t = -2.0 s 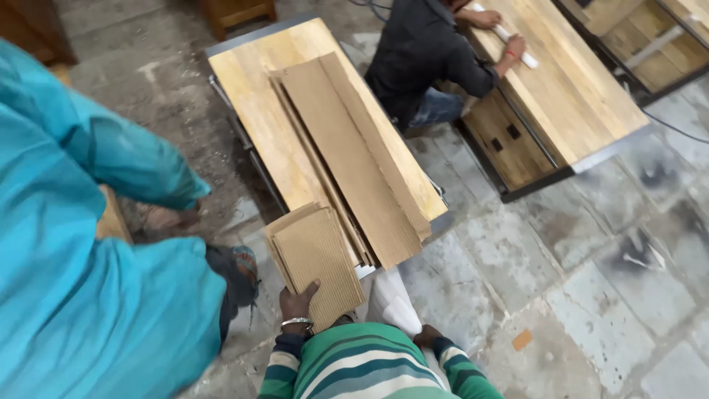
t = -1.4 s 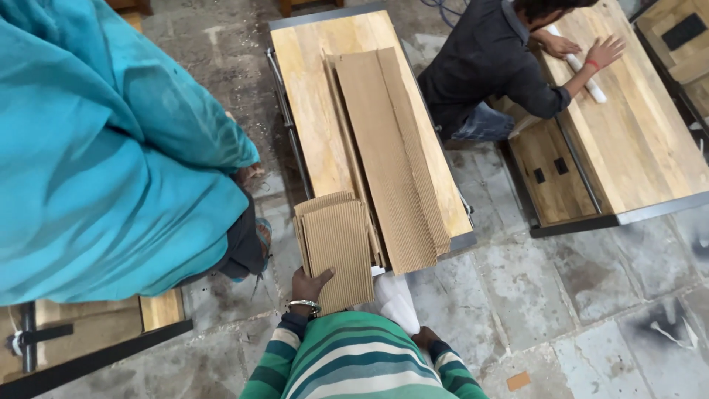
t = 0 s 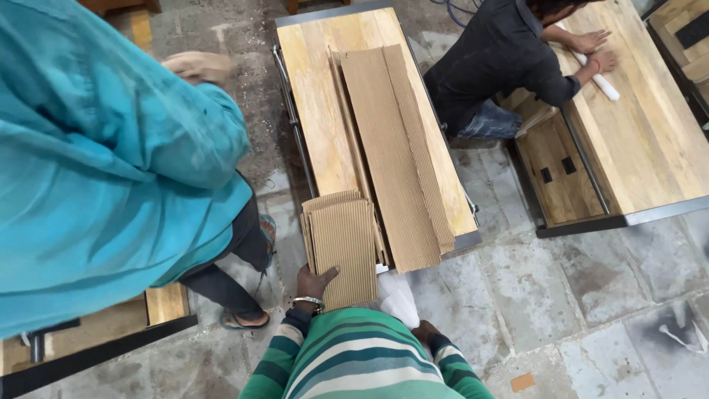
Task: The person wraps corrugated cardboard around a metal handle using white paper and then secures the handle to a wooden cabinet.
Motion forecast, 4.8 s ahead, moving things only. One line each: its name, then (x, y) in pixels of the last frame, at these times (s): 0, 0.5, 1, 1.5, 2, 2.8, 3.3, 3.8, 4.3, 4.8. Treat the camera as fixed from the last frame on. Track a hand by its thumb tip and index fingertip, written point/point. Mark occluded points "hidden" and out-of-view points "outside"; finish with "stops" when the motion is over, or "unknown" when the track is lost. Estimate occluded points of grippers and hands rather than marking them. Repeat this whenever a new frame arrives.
stack of short corrugated cardboard pieces: (340, 249) (340, 248) (340, 248) (342, 241) (335, 237) (216, 203) (164, 126) (205, 67) (235, 20) (270, 6)
bunch of white wrapping sheets: (397, 299) (396, 299) (393, 299) (391, 295) (382, 294) (339, 278) (318, 245) (306, 181) (291, 108) (274, 95)
left hand: (338, 268)/(329, 263) (339, 267)/(332, 262) (337, 266)/(328, 262) (335, 259)/(324, 255) (326, 256)/(315, 252) (212, 217)/(207, 218) (164, 142)/(163, 144) (202, 78)/(196, 81) (229, 24)/(223, 27) (255, 6)/(258, 6)
right hand: (409, 331)/(412, 330) (407, 334)/(409, 332) (403, 332)/(405, 330) (401, 335)/(405, 336) (396, 355)/(401, 355) (361, 322)/(364, 323) (325, 298)/(329, 301) (310, 220)/(325, 214) (298, 150)/(309, 149) (261, 136)/(278, 138)

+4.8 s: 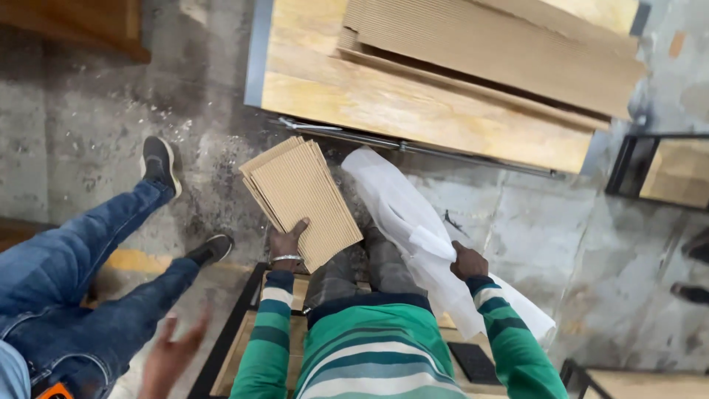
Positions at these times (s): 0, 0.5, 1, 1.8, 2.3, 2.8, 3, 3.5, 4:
stack of short corrugated cardboard pieces: (301, 201) (336, 186) (322, 169) (340, 150) (352, 136) (443, 230) (439, 228) (449, 208) (392, 157)
bunch of white wrapping sheets: (427, 238) (427, 262) (405, 244) (392, 227) stops
left hand: (307, 223)/(294, 215) (333, 203)/(323, 197) (318, 185)/(309, 176) unknown
right hand: (454, 265)/(453, 244) (447, 270)/(445, 253) (429, 250)/(426, 238) (420, 228)/(434, 218) (418, 223)/(425, 213) (419, 235)/(430, 225) (417, 240)/(432, 231) (432, 232)/(446, 221) (390, 176)/(385, 163)

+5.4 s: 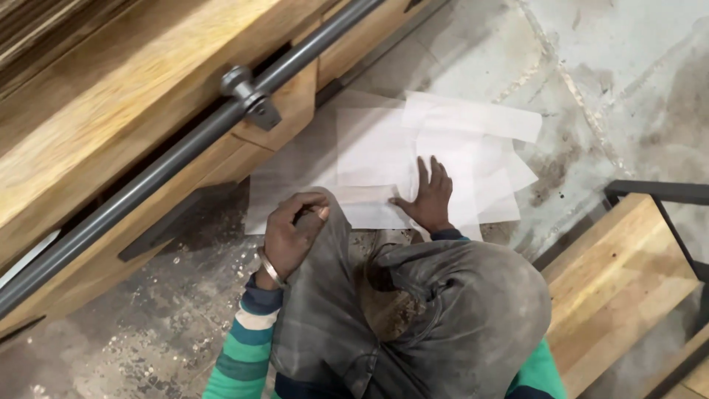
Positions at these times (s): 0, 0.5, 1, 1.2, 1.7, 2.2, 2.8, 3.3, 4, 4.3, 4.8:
single white wrapping sheet: (449, 166) (456, 170) (442, 187) (441, 192) (443, 150) (388, 183) (156, 177) (99, 198) outside outside outside
left hand: (327, 213)/(324, 199) (333, 206)/(330, 193) (440, 191)/(444, 124) (435, 182)/(432, 161) (397, 136)/(387, 131) (414, 157)/(413, 143) (25, 288)/(12, 275) (95, 238)/(90, 200) outside outside outside
right hand: (391, 205)/(414, 163) (447, 181)/(446, 171) (501, 182)/(488, 157) (514, 162)/(476, 161) (526, 130)/(512, 134) (452, 172)/(447, 131) (379, 131)/(384, 145) (148, 115)/(89, 31) outside outside outside

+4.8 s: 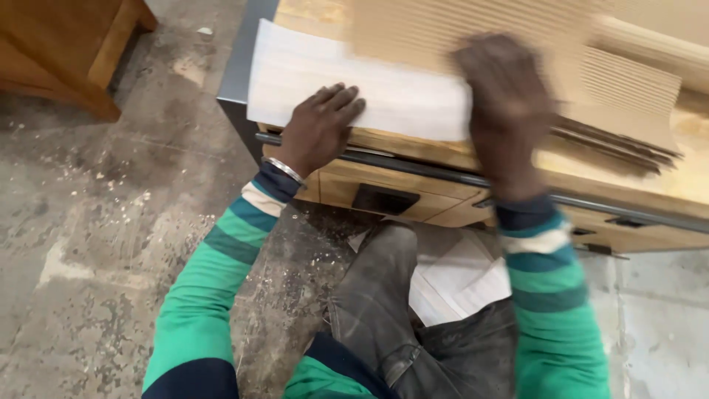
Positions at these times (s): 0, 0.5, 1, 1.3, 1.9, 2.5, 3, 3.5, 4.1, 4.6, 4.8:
single white wrapping sheet: (360, 83) (362, 111) (362, 111) (360, 115) (360, 106) (365, 83) (365, 86) (367, 85) (363, 72) stops
small corrugated cardboard piece: (465, 33) (389, 65) (380, 68) (374, 68) (367, 65) (369, 51) (351, 53) (355, 49) hidden hidden hidden
left hand: (347, 119)/(358, 98) (332, 115)/(334, 103) (336, 109)/(336, 108) (339, 113)/(340, 113) (332, 96)/(333, 91) (340, 76)/(331, 69) (371, 109)/(358, 94) (372, 106)/(358, 91) (367, 102)/(356, 93) (356, 97)/(349, 81) (353, 84)/(347, 72)
right hand: (475, 61)/(459, 50) (377, 102)/(367, 86) (368, 110)/(359, 93) (371, 109)/(358, 93) (377, 121)/(381, 96) (389, 86)/(401, 86) (394, 55)/(406, 18) (396, 56)/(397, 37) (383, 75)/(377, 71) (372, 104)/(377, 73) (379, 96)/(379, 76)

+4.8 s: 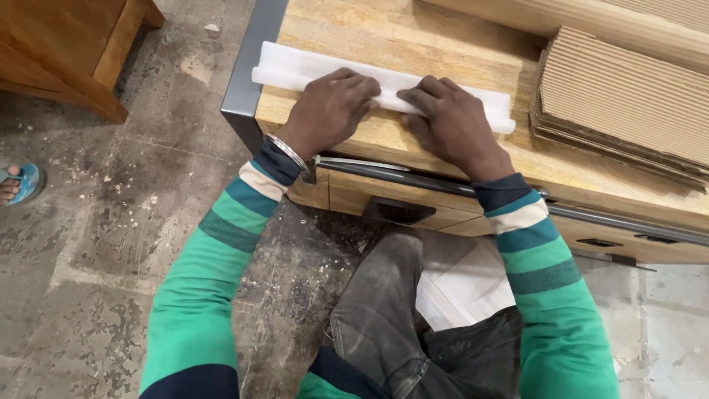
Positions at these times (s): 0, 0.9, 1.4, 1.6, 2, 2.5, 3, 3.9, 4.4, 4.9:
single white wrapping sheet: (384, 89) (390, 85) (395, 88) (414, 110) outside (605, 225) (549, 194) (553, 195) (549, 195) (559, 184)
left hand: (376, 104)/(371, 92) (384, 79)/(378, 72) (397, 96)/(394, 76) (420, 112)/(408, 100) (490, 176)/(513, 139) (482, 183)/(490, 133) (492, 190)/(505, 134) (495, 190)/(504, 135) (499, 191)/(503, 135) (463, 176)/(489, 131)
right hand: (403, 117)/(404, 96) (409, 91)/(405, 68) (408, 94)/(410, 78) (433, 126)/(436, 98) (699, 215)/outside (555, 248)/(568, 243) (521, 219)/(527, 208) (533, 210)/(534, 210) (531, 214)/(530, 212) (467, 297)/(470, 286)

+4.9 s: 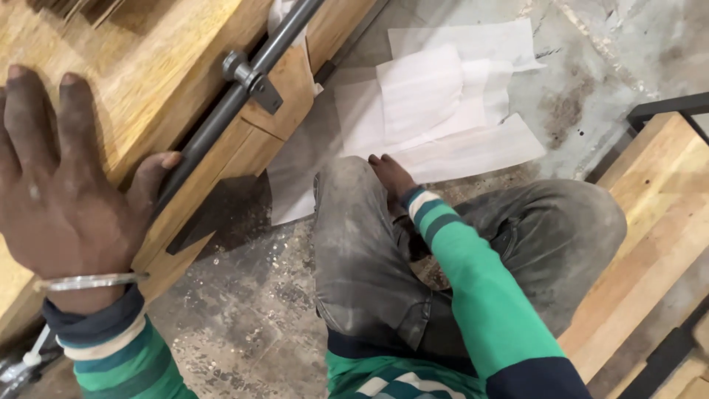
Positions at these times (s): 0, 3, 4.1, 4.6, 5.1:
corrugated cardboard sheet: hidden (314, 159) (420, 120) (593, 73) (585, 26)
left hand: (151, 176)/(67, 114) (137, 154)/(32, 106) (121, 225)/(78, 226) (114, 217)/(137, 227) (134, 182)/(18, 139)
right hand: (373, 180)/(367, 167) outside (481, 107)/(477, 110) (521, 104)/(484, 103) (527, 57)/(497, 49)

